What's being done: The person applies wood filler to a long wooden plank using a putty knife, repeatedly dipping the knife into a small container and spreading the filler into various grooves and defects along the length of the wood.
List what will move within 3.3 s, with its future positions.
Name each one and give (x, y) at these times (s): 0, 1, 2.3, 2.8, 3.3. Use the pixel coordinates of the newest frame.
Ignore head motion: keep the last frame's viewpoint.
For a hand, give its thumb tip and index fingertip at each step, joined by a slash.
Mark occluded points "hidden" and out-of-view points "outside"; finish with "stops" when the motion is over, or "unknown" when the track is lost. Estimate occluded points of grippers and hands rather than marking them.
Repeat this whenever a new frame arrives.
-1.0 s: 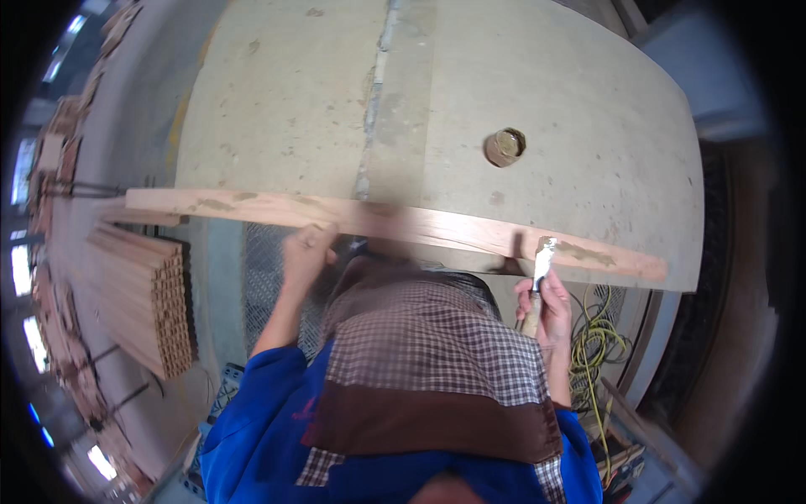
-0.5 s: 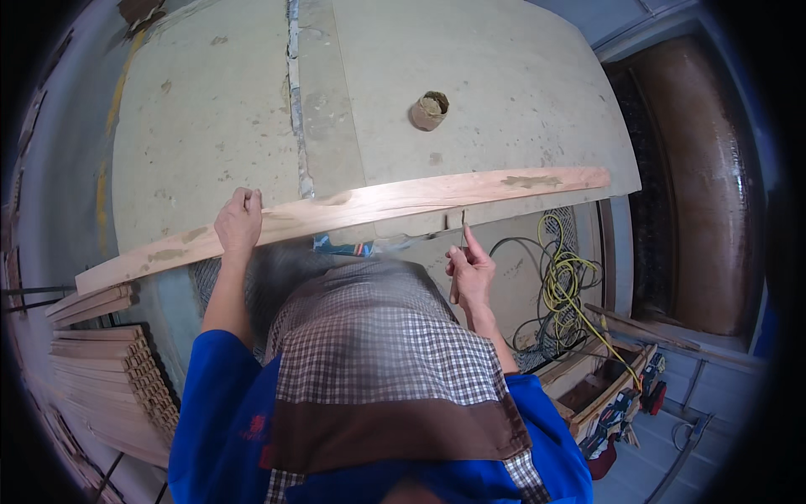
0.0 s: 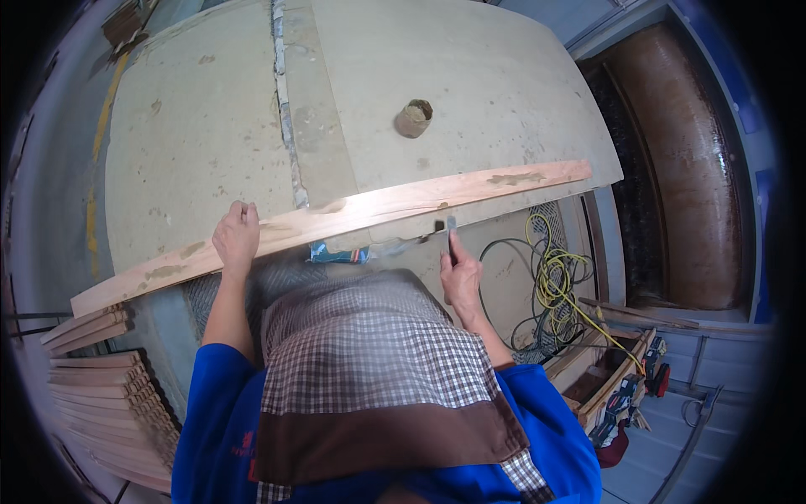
wooden-handled putty knife: (451, 252) (379, 243) (458, 219) (436, 215) (411, 259)
right hand: (445, 253)/(454, 229) (382, 253)/(375, 230) (475, 227)/(454, 212) (438, 219)/(433, 214) (400, 246)/(389, 240)

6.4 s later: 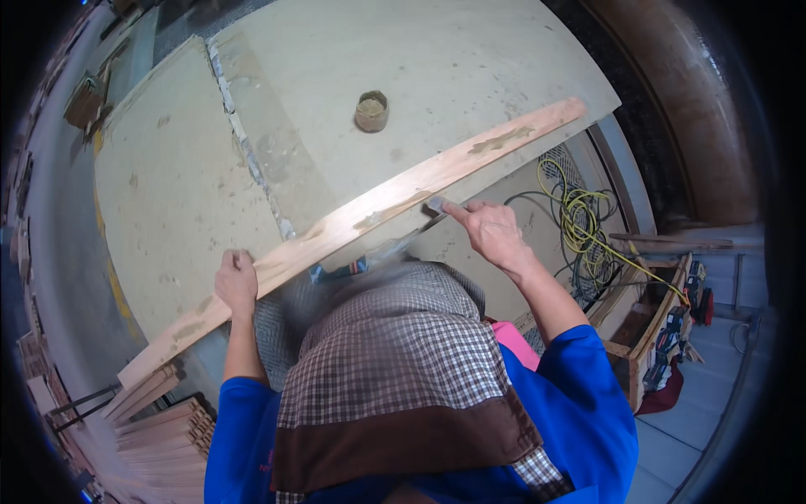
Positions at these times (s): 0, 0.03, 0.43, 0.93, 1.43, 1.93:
long wooden plank: (346, 222) (347, 222) (345, 224) (359, 215) (347, 232) (328, 245)
wooden-handled putty knife: (450, 210) (446, 211) (449, 199) (477, 191) (412, 108) (405, 114)
left hand: (242, 251)/(241, 259) (242, 251)/(241, 259) (241, 252)/(240, 259) (242, 257)/(242, 264) (272, 286)/(244, 292) (275, 276)/(279, 280)
right hand: (474, 222)/(453, 201) (468, 220)/(446, 201) (455, 207)/(451, 203) (490, 201)/(476, 189) (424, 120)/(408, 87) (450, 183)/(423, 145)

